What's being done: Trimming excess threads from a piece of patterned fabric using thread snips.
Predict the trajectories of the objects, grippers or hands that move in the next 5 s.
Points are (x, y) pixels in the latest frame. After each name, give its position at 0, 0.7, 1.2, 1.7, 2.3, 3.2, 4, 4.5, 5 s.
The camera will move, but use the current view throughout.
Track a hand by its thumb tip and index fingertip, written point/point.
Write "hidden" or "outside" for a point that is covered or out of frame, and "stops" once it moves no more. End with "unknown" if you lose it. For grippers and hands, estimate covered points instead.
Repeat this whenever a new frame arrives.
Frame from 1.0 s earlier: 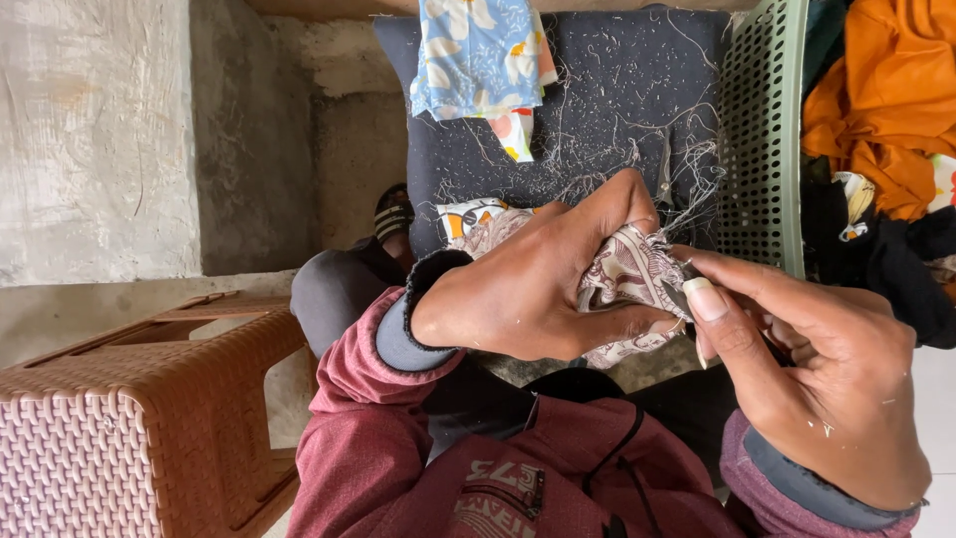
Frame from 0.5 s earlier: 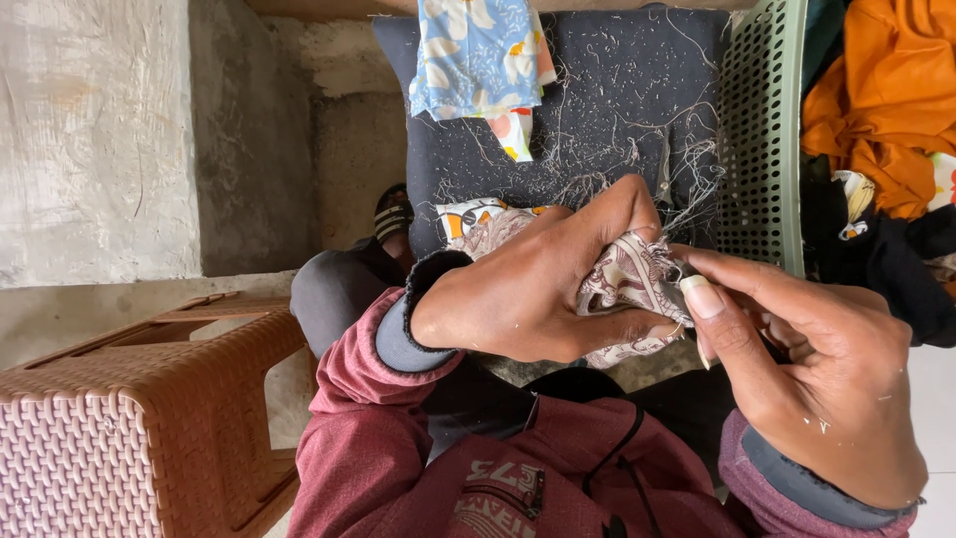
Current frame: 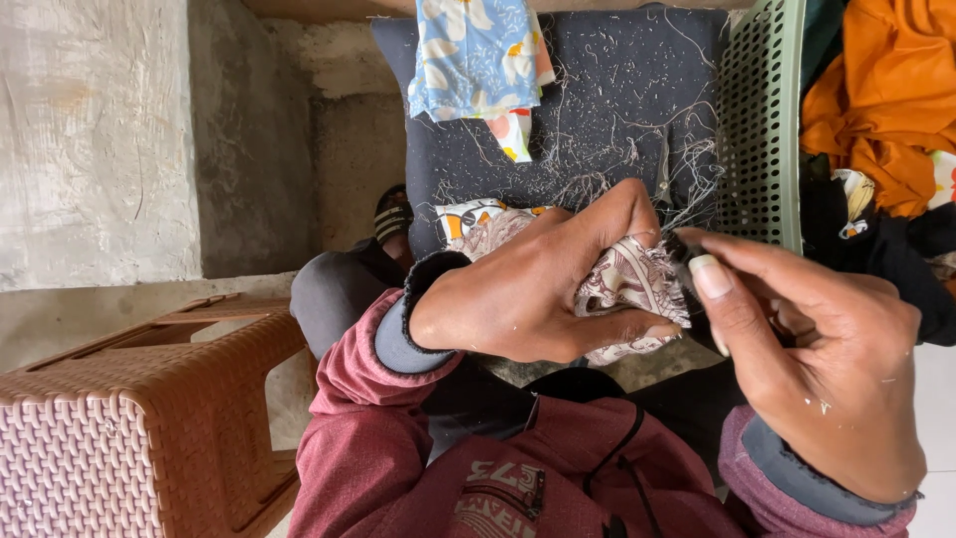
metal thread snips: (684, 266) (741, 311) (742, 311) (755, 314) (746, 325) (746, 312) (691, 313) (681, 297) (680, 300)
left hand: (672, 333)/(633, 262) (666, 334)/(637, 262) (670, 344)/(643, 269) (672, 353)/(647, 270) (658, 351)/(636, 263) (668, 343)/(635, 262) (670, 313)/(626, 233) (671, 315)/(629, 237) (668, 323)/(636, 251)
right hand: (703, 270)/(689, 237) (668, 280)/(671, 272) (678, 286)/(673, 292) (696, 283)/(686, 295) (666, 309)/(677, 305) (676, 288)/(678, 289) (708, 302)/(703, 256) (695, 278)/(688, 244) (692, 283)/(684, 260)

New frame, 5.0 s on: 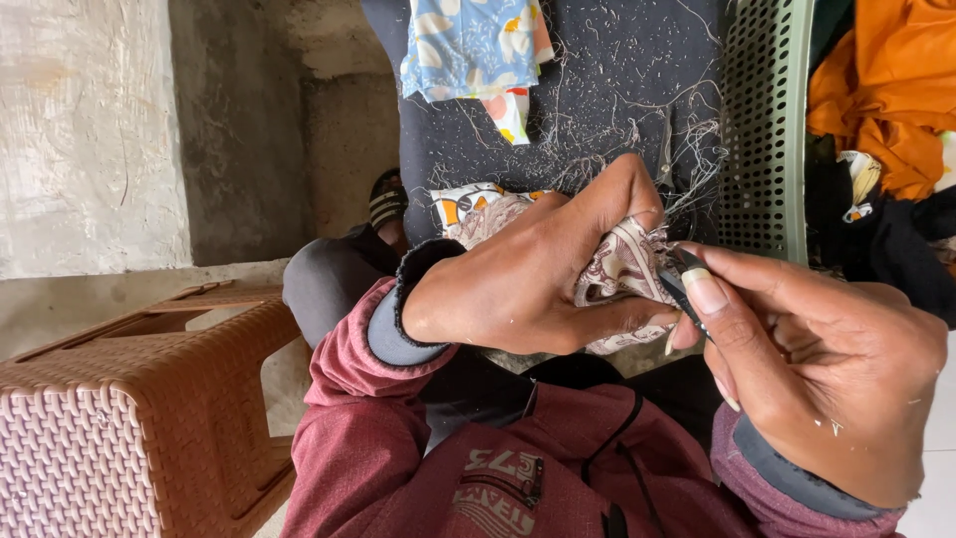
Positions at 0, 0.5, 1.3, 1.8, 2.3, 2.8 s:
metal thread snips: (684, 291) (727, 259) (755, 290) (779, 276) (734, 269) (692, 264)
left hand: (672, 317)/(640, 242) (676, 315)/(642, 236) (668, 326)/(644, 241) (667, 332)/(630, 229) (670, 313)/(634, 222) (679, 329)/(640, 229)
right hand: (697, 274)/(690, 249) (741, 229)/(733, 213) (678, 256)/(695, 288) (858, 287)/(738, 223) (711, 279)/(714, 338) (696, 271)/(743, 345)

